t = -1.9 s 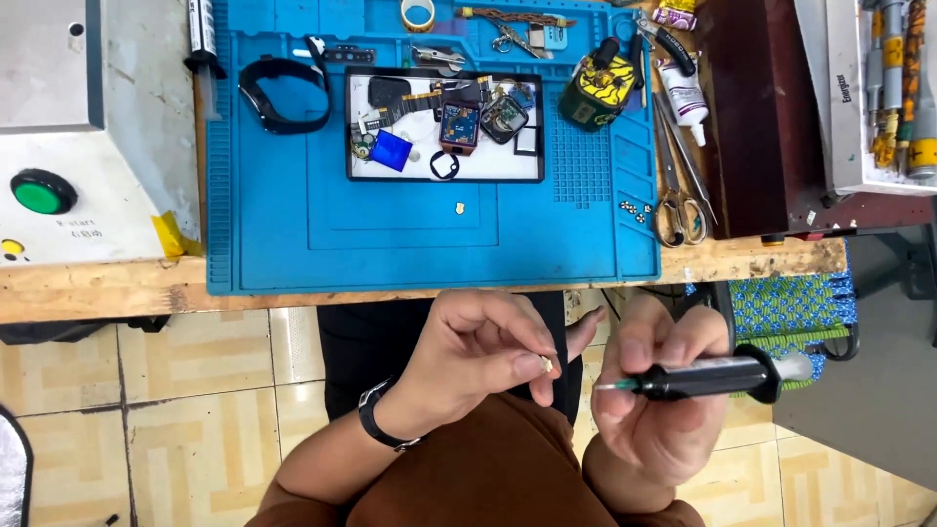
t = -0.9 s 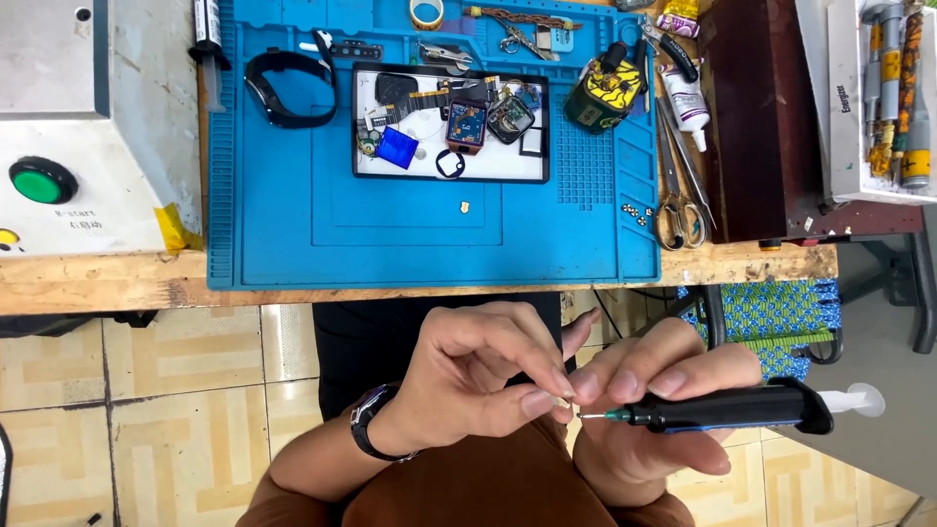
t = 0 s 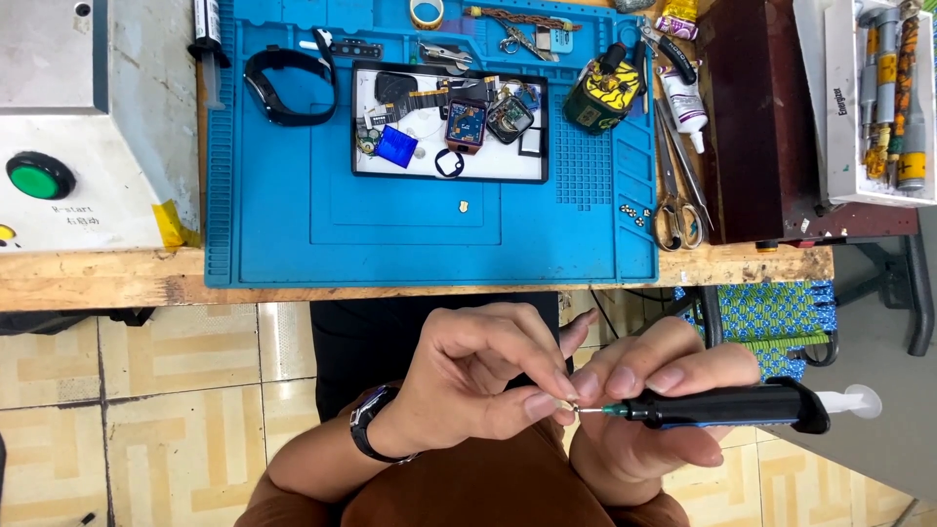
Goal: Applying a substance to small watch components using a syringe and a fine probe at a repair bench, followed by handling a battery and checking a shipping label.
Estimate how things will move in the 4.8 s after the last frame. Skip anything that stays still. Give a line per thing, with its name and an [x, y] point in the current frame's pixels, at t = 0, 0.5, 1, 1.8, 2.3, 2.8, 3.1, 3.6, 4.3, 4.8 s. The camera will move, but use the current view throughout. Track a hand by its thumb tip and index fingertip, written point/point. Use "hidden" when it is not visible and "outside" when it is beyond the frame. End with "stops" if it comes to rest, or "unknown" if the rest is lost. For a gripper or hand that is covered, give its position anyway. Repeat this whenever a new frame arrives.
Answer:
black syringe with green needle hub: [729, 405] [724, 405] [722, 401] [722, 400] [726, 400] [721, 394] [721, 393] [720, 391] stops
tiny gold watch component: [567, 404] [563, 403] [561, 400] [564, 397] [566, 399] [564, 394] [565, 393] [566, 389] stops
right hand: [712, 452]/[669, 383] [708, 450]/[666, 384] [705, 444]/[665, 382] [707, 440]/[665, 381] [713, 443]/[669, 379] [706, 431]/[664, 375] [707, 431]/[662, 375] [708, 427]/[662, 373] [712, 435]/[665, 371] [704, 432]/[663, 367]

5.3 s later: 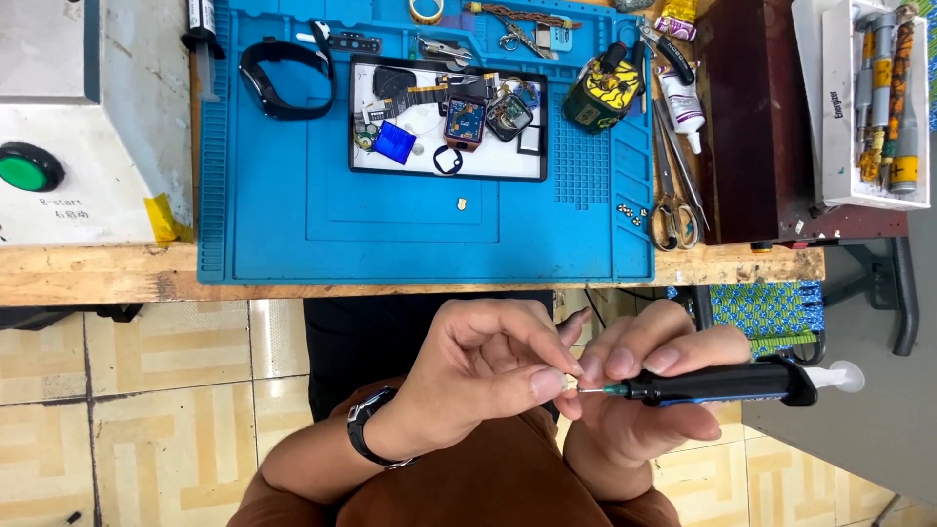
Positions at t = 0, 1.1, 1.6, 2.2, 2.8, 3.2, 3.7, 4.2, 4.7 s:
black syringe with green needle hub: [719, 384] [718, 376] [715, 380] [710, 364] [714, 358] [714, 359] [713, 357] [733, 376] [734, 386]
tiny gold watch component: [570, 382] [571, 381] [578, 391] [586, 393] [594, 390] [594, 394] [590, 387] [586, 381] [594, 397]
left hand: [560, 383]/[560, 371] [564, 381]/[566, 367] [567, 394]/[562, 369] [572, 393]/[581, 378] [581, 389]/[592, 374] [583, 393]/[591, 378] [581, 386]/[598, 367] [575, 382]/[585, 369] [587, 396]/[597, 387]
right hand: [711, 425]/[665, 365] [721, 419]/[668, 364] [723, 428]/[668, 372] [739, 410]/[671, 363] [734, 401]/[671, 358] [732, 404]/[669, 361] [729, 403]/[669, 359] [738, 422]/[682, 365] [733, 431]/[683, 375]

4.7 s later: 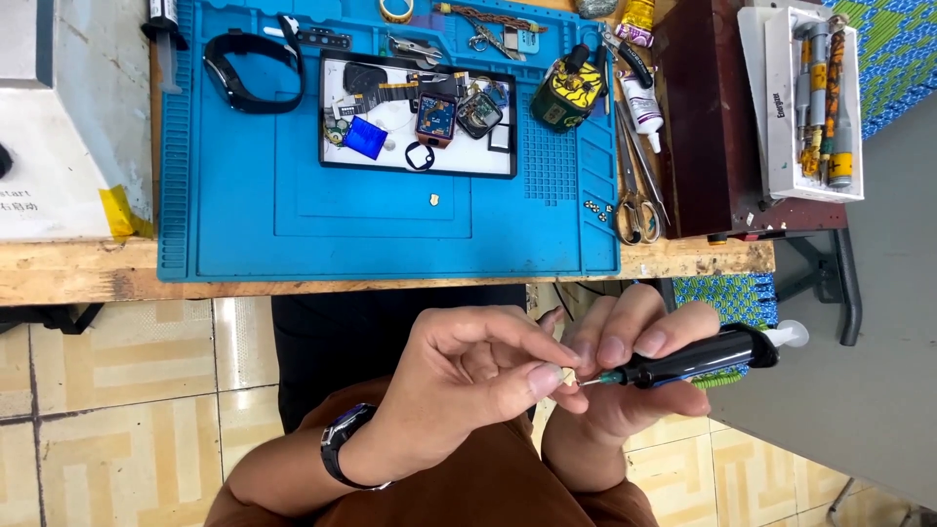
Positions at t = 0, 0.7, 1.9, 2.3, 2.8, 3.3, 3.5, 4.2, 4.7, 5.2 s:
right hand: [694, 401]/[648, 353] [697, 399]/[647, 352] [694, 399]/[642, 355] [694, 397]/[643, 354] [695, 397]/[643, 353] [694, 395]/[642, 354] [696, 398]/[643, 355] [696, 396]/[641, 353] [700, 397]/[642, 356] [712, 391]/[647, 350]

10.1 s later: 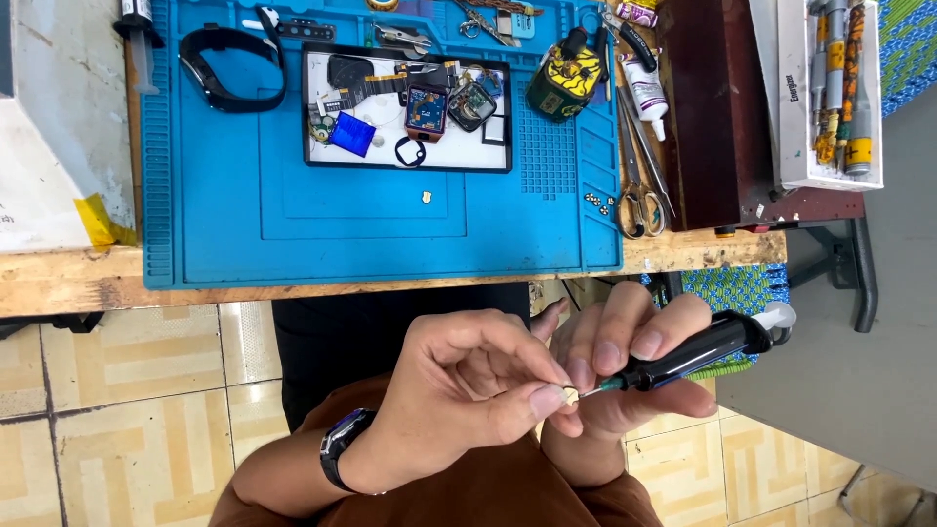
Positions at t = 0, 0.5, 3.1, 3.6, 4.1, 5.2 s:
black syringe with green needle hub: [691, 354] [692, 351] [747, 324] [765, 305] [679, 285] [650, 232]
tiny gold watch component: [570, 395] [570, 395] hidden hidden hidden [544, 249]
right hand: [704, 401]/[642, 355] [708, 401]/[646, 354] [721, 331]/[695, 294] [755, 311]/[713, 271] [673, 309]/[617, 266] [674, 260]/[617, 235]

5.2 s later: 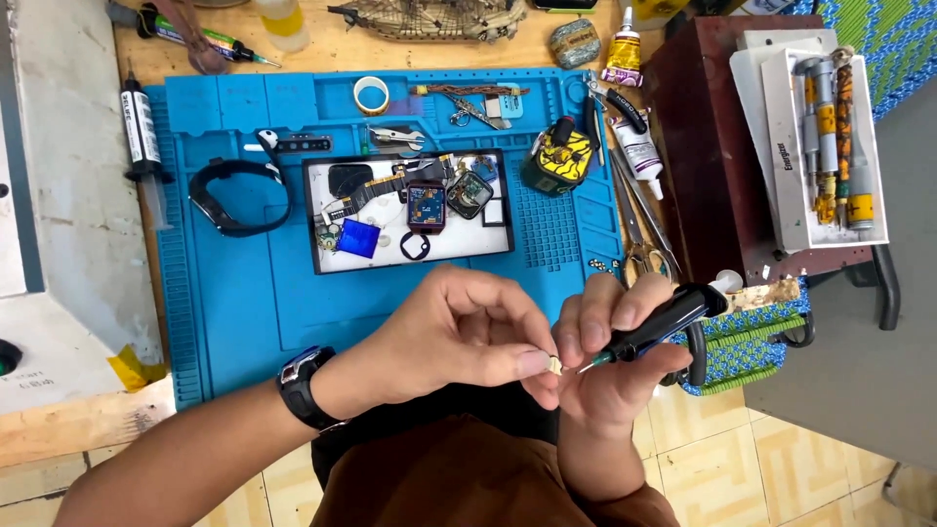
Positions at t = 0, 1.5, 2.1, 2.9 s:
right hand: [687, 357]/[626, 325] [678, 363]/[613, 332] stops

